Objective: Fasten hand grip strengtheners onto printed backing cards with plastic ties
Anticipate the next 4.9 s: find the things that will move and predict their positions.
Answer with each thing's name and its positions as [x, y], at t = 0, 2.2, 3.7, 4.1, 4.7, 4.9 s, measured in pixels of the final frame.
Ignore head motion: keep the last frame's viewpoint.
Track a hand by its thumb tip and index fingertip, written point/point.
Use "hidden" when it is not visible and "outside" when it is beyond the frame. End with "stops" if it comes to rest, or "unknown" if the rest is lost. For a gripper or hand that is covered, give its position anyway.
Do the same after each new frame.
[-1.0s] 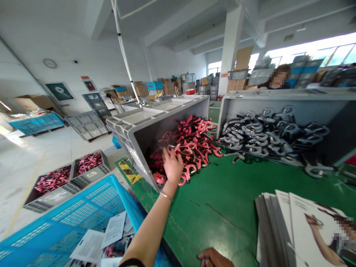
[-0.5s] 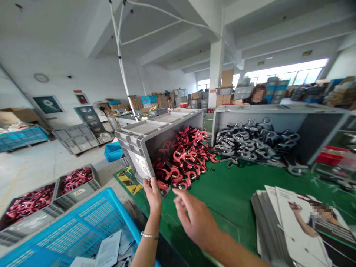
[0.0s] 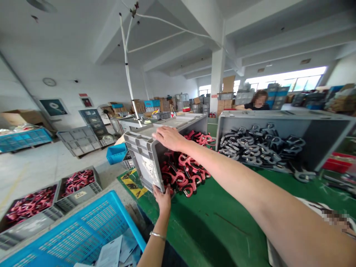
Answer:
gray plastic crate of pink grips: [161, 147] [167, 134] stops
stack of printed backing cards: [317, 222] [317, 222] [344, 262] [333, 255] [326, 257] [348, 252]
printed backing card: [328, 219] [328, 219] [336, 250] [328, 249] [324, 253] [338, 244]
pink hand grip strengthener: hidden hidden hidden hidden [219, 182] [277, 207]

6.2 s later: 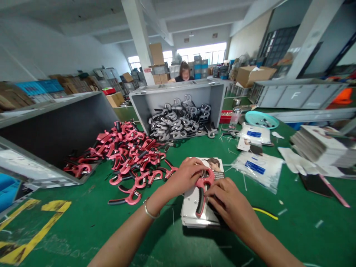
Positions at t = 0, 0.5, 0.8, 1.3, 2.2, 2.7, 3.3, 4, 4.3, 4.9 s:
left hand: [202, 171]/[211, 170] [206, 175]/[209, 176] [206, 174]/[208, 175] [205, 175]/[208, 175] [214, 203]/[216, 205] [208, 213]/[197, 193] [181, 209]/[188, 205] [198, 204]/[200, 205] [199, 203]/[200, 204] [202, 206]/[204, 206]
right hand: [211, 197]/[206, 197] [211, 175]/[207, 178] [209, 183]/[207, 189] [208, 183]/[205, 189] [208, 179]/[205, 174] [212, 186]/[209, 185] [204, 210]/[203, 214] [203, 201]/[203, 202] [213, 205]/[214, 209] [215, 205]/[216, 210]

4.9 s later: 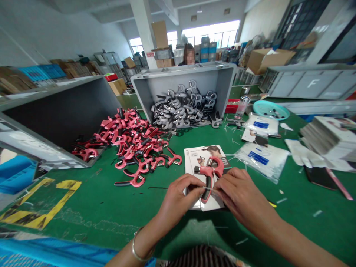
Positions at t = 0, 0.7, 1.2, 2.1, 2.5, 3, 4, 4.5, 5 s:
printed backing card: [207, 177] [207, 177] [210, 174] [202, 176] [206, 178] [205, 178] [207, 178] [147, 191] [83, 205]
pink hand grip strengthener: [210, 174] [210, 173] [209, 168] [197, 173] [200, 172] [201, 174] [200, 173] [146, 188] [80, 207]
yellow-handled cutting pliers: [271, 204] [271, 204] [271, 204] [274, 179] [215, 173] [208, 170] [196, 174] [243, 172] [245, 197]
left hand: [203, 189]/[204, 190] [204, 188]/[205, 194] [201, 190]/[200, 179] [185, 174]/[183, 169] [188, 173]/[186, 172] [188, 173]/[187, 170] [186, 171]/[186, 169] unknown
right hand: [216, 189]/[216, 194] [207, 190]/[206, 191] [209, 187]/[211, 190] [261, 185]/[253, 181] [226, 174]/[211, 157] [219, 166]/[208, 160] [206, 168]/[194, 165] [242, 178]/[243, 169] [246, 168]/[249, 171]

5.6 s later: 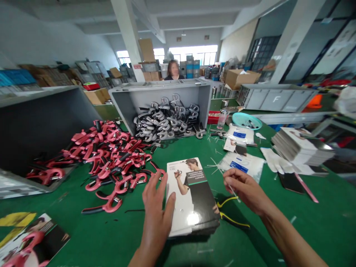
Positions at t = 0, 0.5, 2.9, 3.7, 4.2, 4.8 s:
printed backing card: [192, 195] [189, 190] [166, 201] [167, 204] [164, 201] [155, 201]
white plastic zip tie: [226, 180] [201, 198] [156, 190] [155, 192] stops
left hand: [174, 193]/[172, 176] [189, 210]/[193, 209] [149, 221]/[151, 214] [155, 209]/[151, 213] [148, 206]/[149, 205] [135, 198]/[142, 185]
right hand: [227, 179]/[225, 178] [193, 203]/[190, 203] [156, 189]/[157, 192] [159, 189]/[156, 190] [164, 190]/[157, 196] [160, 191]/[161, 195]

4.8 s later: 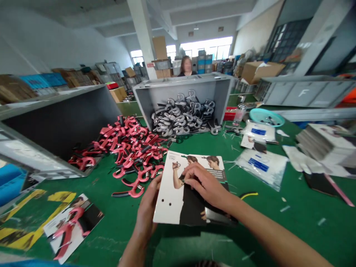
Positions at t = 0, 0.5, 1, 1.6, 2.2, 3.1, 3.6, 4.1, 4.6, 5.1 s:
printed backing card: [181, 189] [181, 187] [182, 174] [203, 217] [214, 188] [213, 191] [210, 192] [197, 196] stops
white plastic zip tie: [184, 181] [183, 176] [186, 164] [213, 209] hidden hidden hidden hidden hidden hidden
white plastic zip tie: hidden hidden hidden [253, 154] [224, 149] [196, 171] [191, 168] [181, 170] [181, 172] [182, 181]
left hand: [165, 184]/[168, 175] [178, 188]/[177, 177] [170, 182]/[168, 173] [183, 184]/[184, 181] [189, 174]/[188, 173] [188, 175]/[188, 172] [188, 177]/[184, 170] [165, 202]/[170, 200] [175, 188]/[175, 179] [162, 183]/[164, 175]
right hand: [188, 180]/[189, 183] [232, 162]/[231, 162] [237, 150]/[236, 148] [258, 158]/[254, 158] [235, 152]/[234, 153] [195, 167]/[194, 171] [189, 167]/[187, 169] [175, 175]/[175, 176] [177, 175]/[173, 176] [174, 182]/[174, 182]

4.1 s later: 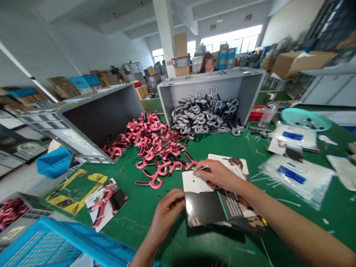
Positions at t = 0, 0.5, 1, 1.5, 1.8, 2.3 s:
yellow-handled cutting pliers: [265, 222] [265, 222] [265, 222] [265, 222] [265, 222] [285, 184]
printed backing card: [214, 199] [214, 199] [214, 197] [201, 185] [204, 188] [221, 193]
white plastic zip tie: [200, 171] [199, 173] [200, 182] [193, 192] [188, 198] [207, 204]
left hand: [186, 200]/[190, 199] [195, 187]/[195, 179] [184, 181]/[184, 173] [186, 176]/[185, 171] [197, 195]/[194, 185] [162, 187]/[164, 182]
right hand: [197, 175]/[196, 176] [199, 175]/[194, 175] [196, 182]/[196, 181] [258, 168]/[251, 163] [272, 263]/[257, 240] [271, 198]/[262, 189]

